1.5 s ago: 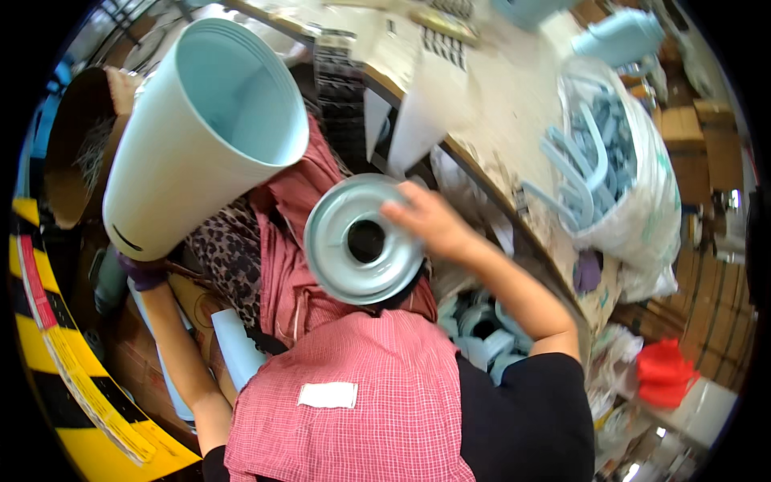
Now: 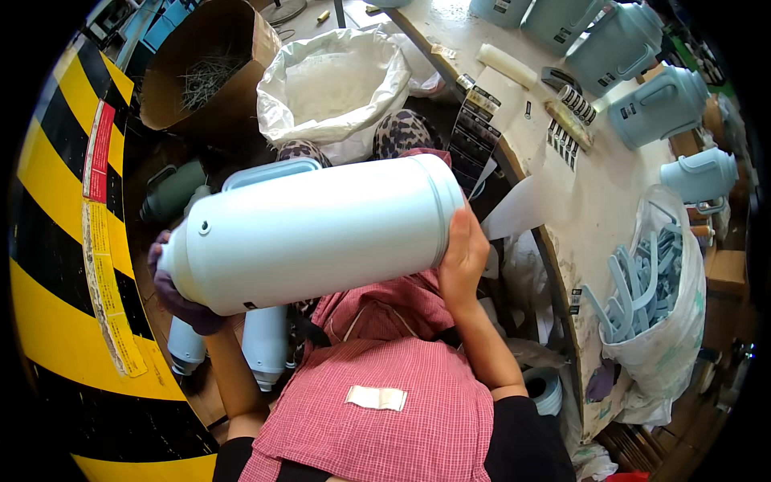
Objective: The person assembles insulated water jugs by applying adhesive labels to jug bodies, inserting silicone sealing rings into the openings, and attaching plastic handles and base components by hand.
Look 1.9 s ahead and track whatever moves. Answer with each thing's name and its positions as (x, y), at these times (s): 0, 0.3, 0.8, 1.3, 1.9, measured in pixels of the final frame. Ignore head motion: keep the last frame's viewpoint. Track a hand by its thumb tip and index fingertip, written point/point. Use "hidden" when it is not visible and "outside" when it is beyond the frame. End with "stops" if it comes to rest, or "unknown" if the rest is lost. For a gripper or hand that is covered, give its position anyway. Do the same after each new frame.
light blue jug body: (307, 235) (312, 217) (318, 292) (346, 207) (341, 242)
round light blue base cap: (448, 207) (436, 180) (445, 300) (439, 270) hidden
left hand: (165, 279)/(161, 243) (185, 275)/(185, 251) (190, 378)/(169, 325) (245, 157)/(240, 67) (339, 307)/(223, 214)
right hand: (463, 211)/(446, 187) (454, 212)/(443, 178) (434, 230)/(421, 225) (664, 266)/(663, 260) (548, 156)/(573, 106)

